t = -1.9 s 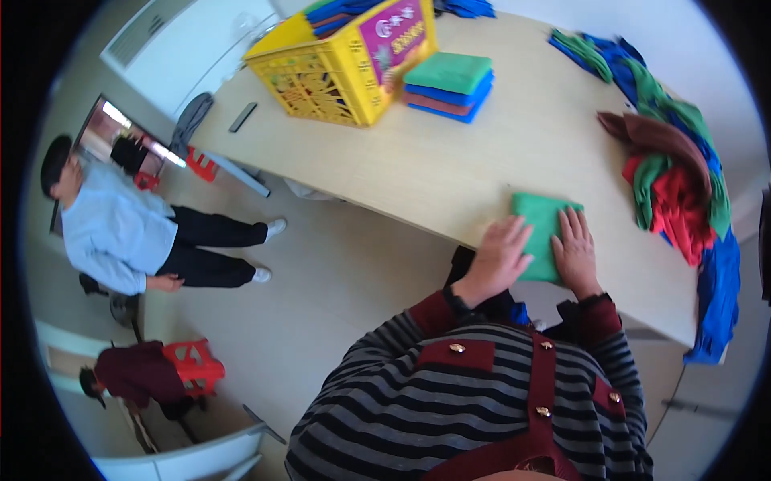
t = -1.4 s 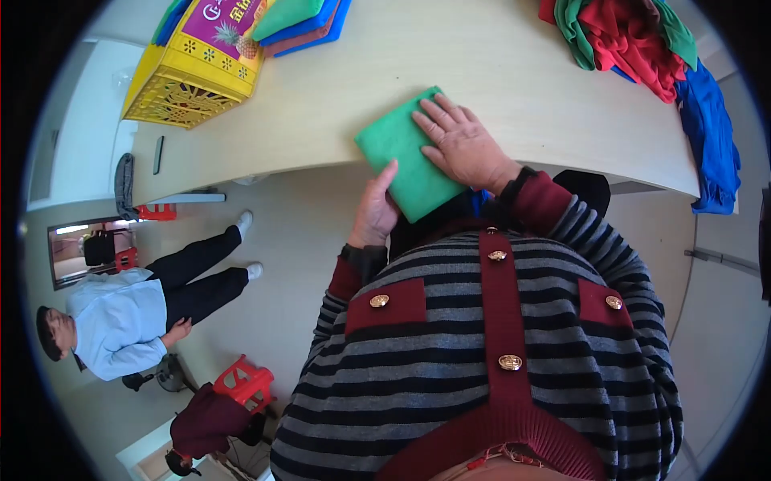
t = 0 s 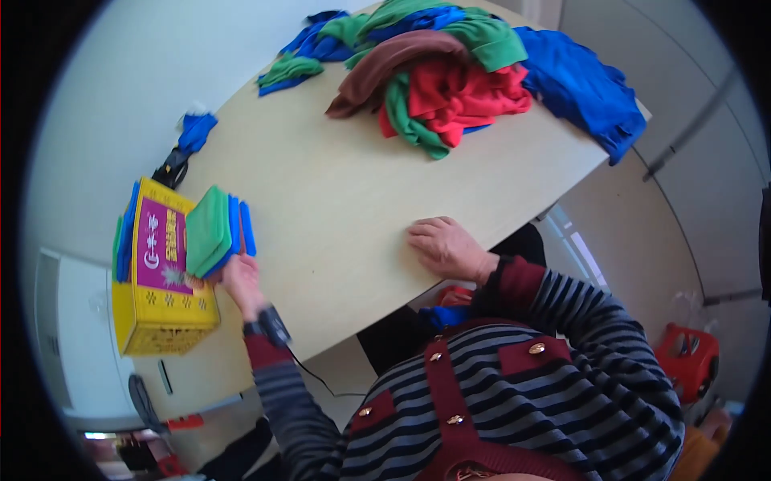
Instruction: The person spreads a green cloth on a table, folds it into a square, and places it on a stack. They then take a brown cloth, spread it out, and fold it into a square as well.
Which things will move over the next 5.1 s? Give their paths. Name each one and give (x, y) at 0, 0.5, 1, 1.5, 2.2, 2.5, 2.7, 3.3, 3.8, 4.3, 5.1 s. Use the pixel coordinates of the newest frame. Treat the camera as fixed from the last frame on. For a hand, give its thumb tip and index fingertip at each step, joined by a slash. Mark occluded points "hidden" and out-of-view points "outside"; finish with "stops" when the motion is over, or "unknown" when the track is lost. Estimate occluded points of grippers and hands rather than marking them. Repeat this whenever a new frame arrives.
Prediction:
green square cloth: (489, 42) (484, 39) (441, 46) (334, 82) (375, 242) (388, 249) (382, 246) (358, 211) (252, 186) (363, 279) (306, 312)
left hand: (231, 263)/(237, 262) (337, 287)/(339, 289) (345, 283)/(345, 283) (343, 272)/(342, 274) (346, 303)/(362, 294) (317, 265)/(322, 262) (319, 211)/(303, 214) (255, 174)/(256, 170) (163, 220)/(161, 203) (300, 339)/(298, 334) (301, 291)/(291, 280)
right hand: (424, 248)/(416, 233) (489, 51)/(491, 47) unknown

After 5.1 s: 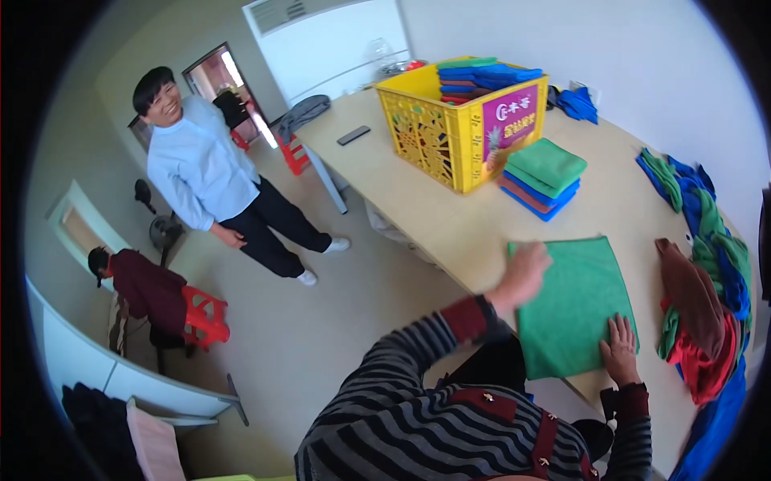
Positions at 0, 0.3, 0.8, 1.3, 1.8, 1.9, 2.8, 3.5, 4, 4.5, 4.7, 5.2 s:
green square cloth: (575, 308) (575, 308) (575, 308) (578, 296) (578, 290) (578, 290) (573, 295) (574, 297) (563, 293) (576, 304) (575, 311) (589, 314)
left hand: (542, 276)/(548, 265) (558, 339)/(563, 311) (554, 319)/(563, 295) (553, 308)/(561, 284) (554, 323)/(559, 296) (554, 323)/(559, 296) (524, 286)/(537, 268) (555, 373)/(581, 352) (552, 369)/(566, 361) (543, 312)/(542, 311) (546, 313)/(544, 312) (558, 311)/(557, 308)
right hand: (604, 347)/(614, 322) (612, 334)/(622, 309) (615, 344)/(630, 324) (599, 375)/(617, 353) (584, 330)/(597, 307) (589, 332)/(601, 310) (588, 373)/(603, 355) (600, 306)/(607, 289) (615, 280)/(622, 264) (638, 318)/(640, 318) (642, 324)/(643, 325) (648, 322)/(648, 327)

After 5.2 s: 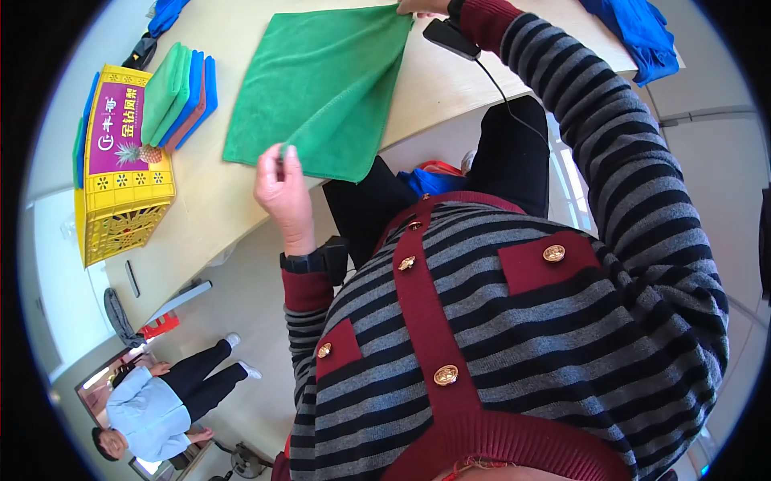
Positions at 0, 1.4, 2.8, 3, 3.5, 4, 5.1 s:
green square cloth: (323, 94) (312, 112) (246, 73) (261, 102) (226, 1) (322, 79) (328, 94)
left hand: (288, 148)/(285, 148) (346, 175)/(338, 164) (119, 173)/(112, 177) (99, 209)/(95, 214) (92, 101)/(86, 103) (272, 184)/(266, 179) (296, 130)/(276, 108)
right hand: (394, 8)/(403, 10) (411, 42)/(388, 27) outside outside unknown

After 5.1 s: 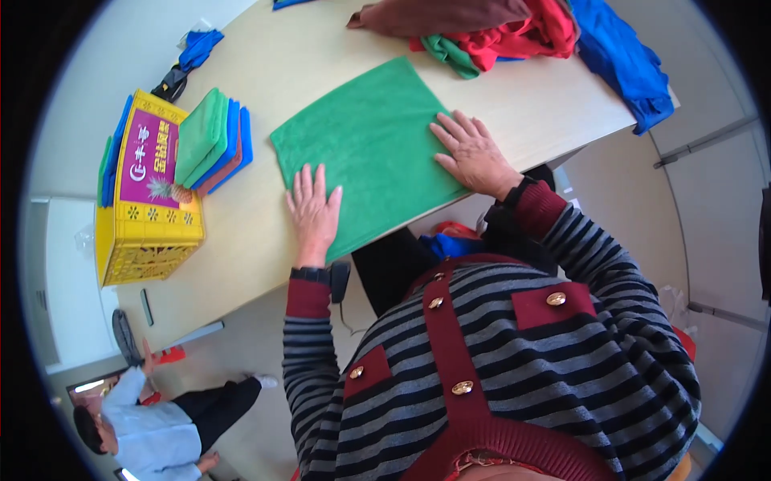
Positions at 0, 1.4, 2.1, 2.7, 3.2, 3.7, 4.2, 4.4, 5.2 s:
green square cloth: (371, 156) (371, 156) (371, 156) (371, 156) (371, 156) (376, 196) (361, 163) (365, 161) (368, 172)
left hand: (338, 190)/(319, 166) (321, 134)/(301, 125) (305, 143)/(289, 134) (364, 198)/(345, 176) (340, 255)/(330, 232) (324, 283)/(318, 275) (289, 186)/(281, 183) (292, 199)/(273, 192) (299, 221)/(278, 209)
right hand: (438, 159)/(435, 126) (380, 92)/(379, 66) (410, 80)/(405, 62) (394, 186)/(383, 153) (454, 178)/(440, 145) (480, 189)/(463, 178) (406, 102)/(414, 93) (423, 113)/(431, 98) (447, 131)/(443, 116)

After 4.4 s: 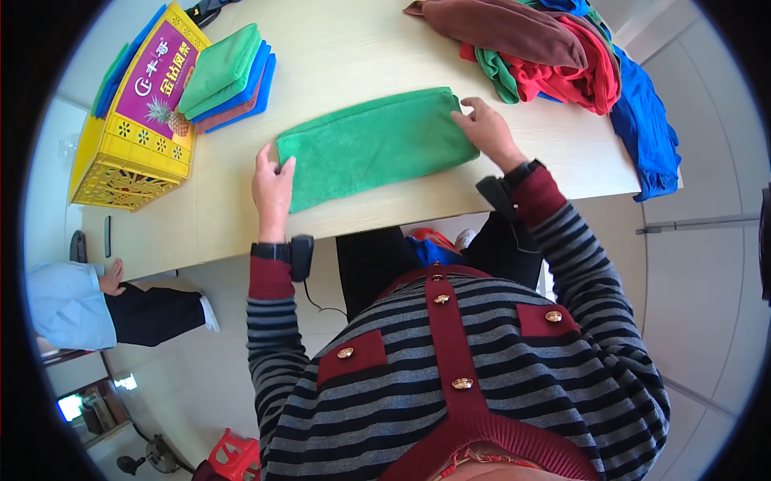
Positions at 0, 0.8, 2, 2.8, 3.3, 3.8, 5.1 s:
green square cloth: (376, 144) (378, 157) (379, 159) (373, 163) (374, 155) (386, 150) (385, 154)
left hand: (290, 162)/(271, 148) (292, 188)/(273, 169) (316, 170)/(293, 148) (290, 172)/(297, 168) (343, 121)/(341, 123) (426, 131)/(412, 131) (386, 179)/(373, 142)
right hand: (452, 116)/(464, 105) (471, 141)/(471, 126) (434, 136)/(442, 105) (365, 213)/(369, 158) (361, 230)/(358, 182) (386, 236)/(378, 219) (369, 160)/(375, 131)

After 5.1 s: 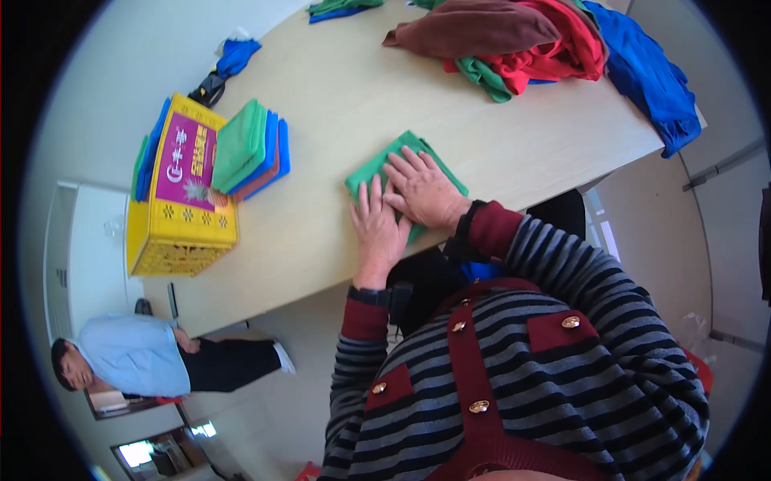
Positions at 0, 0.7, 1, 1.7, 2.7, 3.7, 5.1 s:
left hand: (408, 212)/(388, 181) (389, 228)/(369, 204) (383, 200)/(366, 181) (426, 210)/(388, 184) (434, 244)/(412, 214) (413, 188)/(395, 162) (402, 184)/(385, 160)
right hand: (386, 200)/(385, 172) (389, 202)/(385, 168) (387, 202)/(381, 170) (404, 191)/(391, 164) (427, 189)/(419, 169) (413, 195)/(413, 158) (409, 181)/(412, 147)

